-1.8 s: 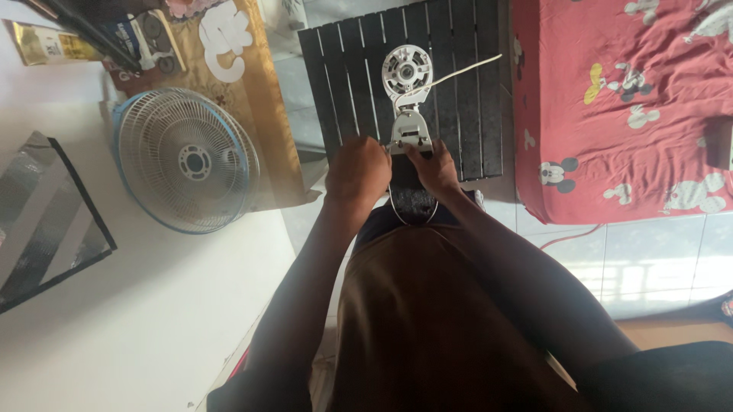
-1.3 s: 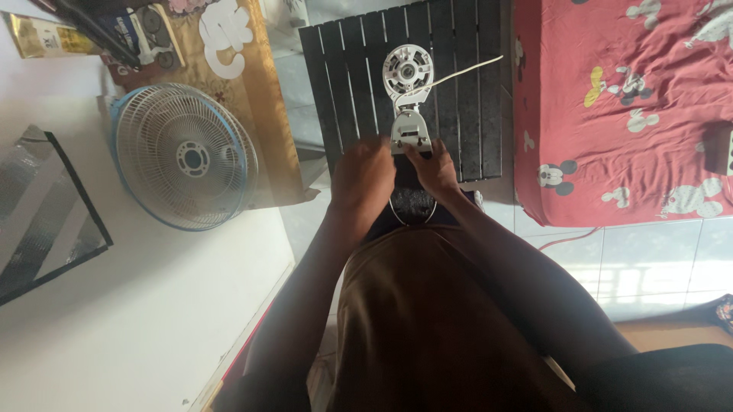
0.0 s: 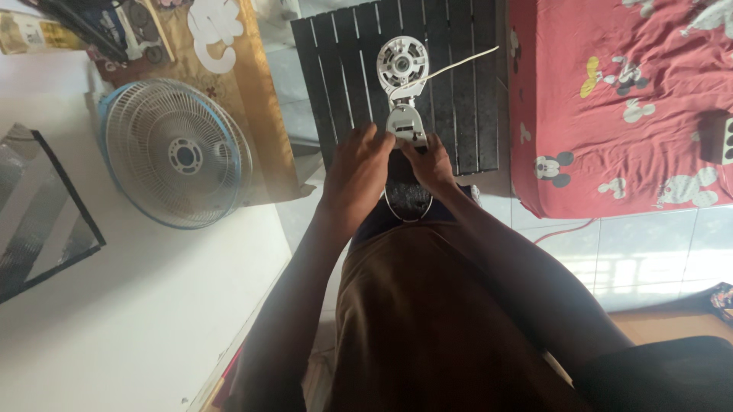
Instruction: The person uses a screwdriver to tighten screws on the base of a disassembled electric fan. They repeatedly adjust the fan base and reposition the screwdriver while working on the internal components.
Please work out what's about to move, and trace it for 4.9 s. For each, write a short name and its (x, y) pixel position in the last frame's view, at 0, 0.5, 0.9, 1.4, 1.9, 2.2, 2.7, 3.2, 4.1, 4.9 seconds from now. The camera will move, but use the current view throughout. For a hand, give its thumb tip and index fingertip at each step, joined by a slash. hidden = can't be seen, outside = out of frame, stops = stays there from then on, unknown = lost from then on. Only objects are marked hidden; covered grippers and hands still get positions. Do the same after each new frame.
screwdriver with dark handle: hidden hidden (390, 165) (381, 154) hidden hidden hidden (381, 123) stops
left hand: (382, 156)/(385, 148) (399, 166)/(381, 133) (389, 176)/(388, 142) (386, 165)/(386, 138) (380, 151)/(381, 148) (380, 151)/(369, 166) (387, 146)/(378, 155) (381, 141)/(371, 142) (384, 144)/(376, 135) (384, 144)/(376, 133)
right hand: (401, 145)/(417, 143) (401, 144)/(418, 144) (401, 142)/(419, 145) (400, 143)/(416, 143) (399, 142)/(416, 141) (399, 143)/(415, 141) (399, 143)/(415, 142) (403, 141)/(425, 120) (402, 141)/(416, 114) (400, 142)/(418, 114)

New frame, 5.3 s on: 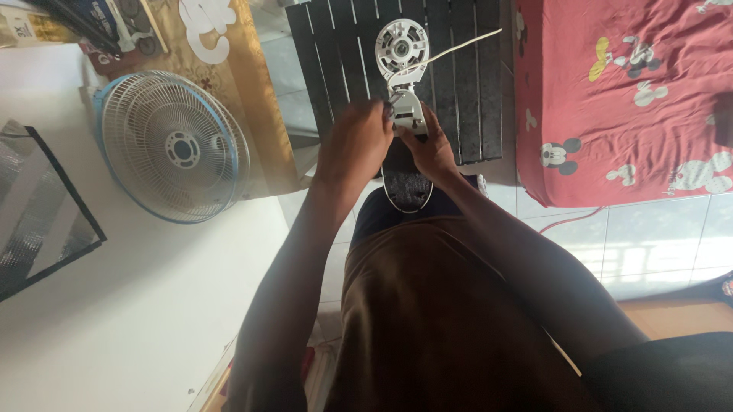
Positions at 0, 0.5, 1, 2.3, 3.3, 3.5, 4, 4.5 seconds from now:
left hand: (389, 115)/(379, 118) (387, 104)/(385, 103) (391, 104)/(398, 92) (390, 108)/(392, 90) (389, 107)/(385, 105) (408, 113)/(393, 66) (397, 100)/(393, 76) (386, 84)/(387, 90)

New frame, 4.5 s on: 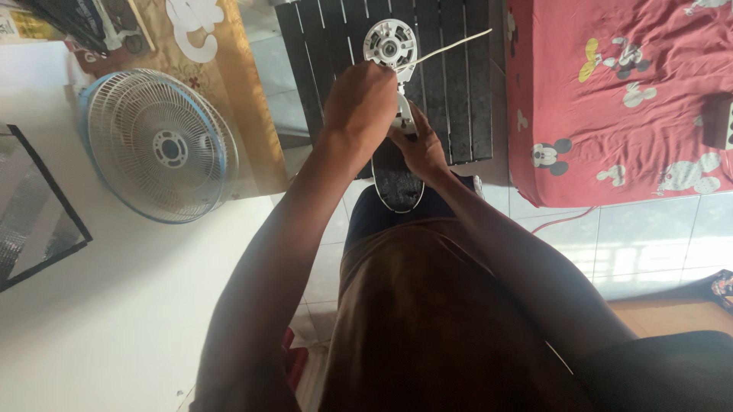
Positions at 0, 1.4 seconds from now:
left hand: (379, 86)/(380, 92) (385, 151)/(374, 144)
right hand: (389, 133)/(408, 100) (408, 123)/(410, 103)

